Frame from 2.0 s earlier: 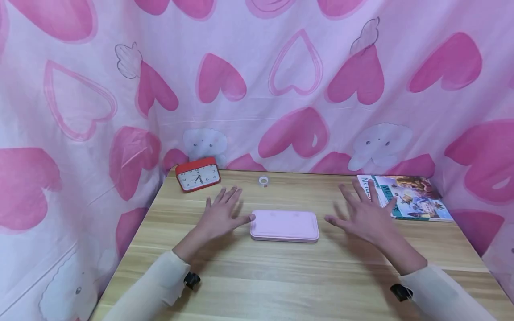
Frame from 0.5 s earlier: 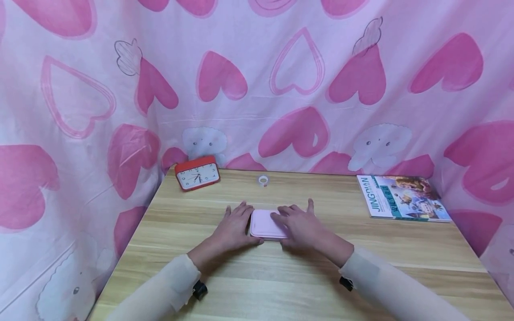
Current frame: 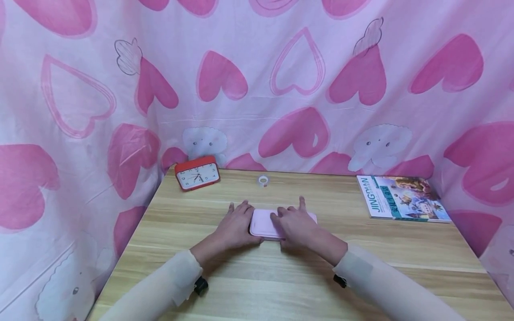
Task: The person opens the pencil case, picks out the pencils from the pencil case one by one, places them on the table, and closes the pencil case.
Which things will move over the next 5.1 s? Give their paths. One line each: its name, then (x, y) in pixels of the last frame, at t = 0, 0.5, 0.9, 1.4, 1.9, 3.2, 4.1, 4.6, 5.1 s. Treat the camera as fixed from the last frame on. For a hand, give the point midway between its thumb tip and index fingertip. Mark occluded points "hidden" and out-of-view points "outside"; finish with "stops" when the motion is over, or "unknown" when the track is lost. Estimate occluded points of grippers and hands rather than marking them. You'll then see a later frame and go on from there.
right hand: (277, 231) (279, 231) (276, 227) (290, 202) (300, 206) (300, 222) (285, 219) stops

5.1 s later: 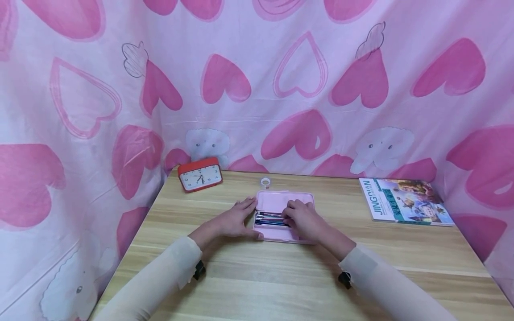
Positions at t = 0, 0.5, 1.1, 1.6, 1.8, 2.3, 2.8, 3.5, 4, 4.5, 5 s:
pink pencil with white eraser: hidden (300, 212) (338, 213) (347, 219) stops
right hand: (284, 223) (299, 216) (339, 216) (348, 222) (348, 221) (348, 221) (348, 223) (317, 219) (303, 225) (301, 224) (293, 223)

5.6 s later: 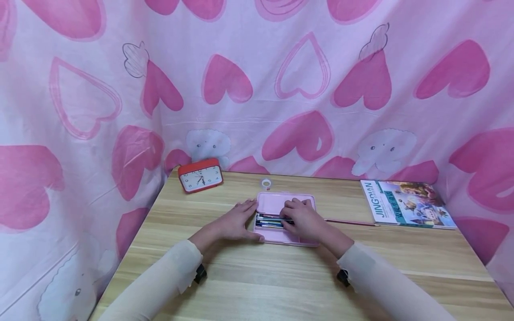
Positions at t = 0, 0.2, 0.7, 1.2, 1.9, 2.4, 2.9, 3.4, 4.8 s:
teal pencil with white eraser: hidden (287, 219) (289, 215) (305, 210) (332, 212) (349, 219) (351, 224) (351, 224) hidden
right hand: (282, 224) (280, 224) (287, 219) (300, 214) (329, 216) (347, 223) (349, 228) (350, 226) (325, 220)

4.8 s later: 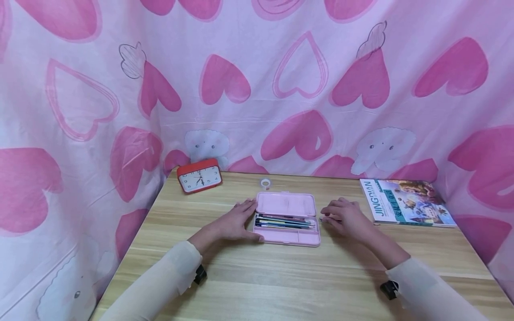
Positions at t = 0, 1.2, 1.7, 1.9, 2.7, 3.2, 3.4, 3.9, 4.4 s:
teal pencil with white eraser: hidden hidden hidden hidden (285, 218) (285, 218) (287, 215) (304, 210) (325, 212)
right hand: (325, 219) (307, 227) (301, 228) (299, 227) (281, 223) (280, 222) (284, 220) (299, 216) (324, 217)

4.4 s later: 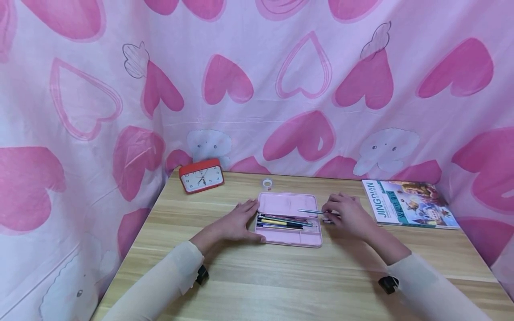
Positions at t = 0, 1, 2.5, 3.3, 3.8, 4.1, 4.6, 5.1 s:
teal pencil with white eraser: (328, 213) (351, 225) stops
right hand: (326, 217) (350, 227) (330, 219) (304, 226) (302, 225) (302, 223) (299, 220) (289, 219)

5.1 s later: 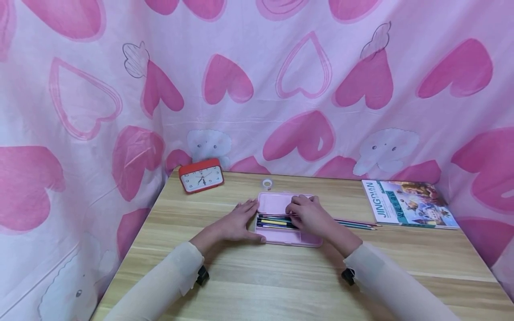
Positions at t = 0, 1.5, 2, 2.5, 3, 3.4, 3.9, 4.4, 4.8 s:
pink pencil with black eraser: (289, 216) (297, 211) (315, 210) (338, 214) (353, 223) stops
right hand: (289, 219) (294, 215) (313, 215) (337, 218) (352, 228) stops

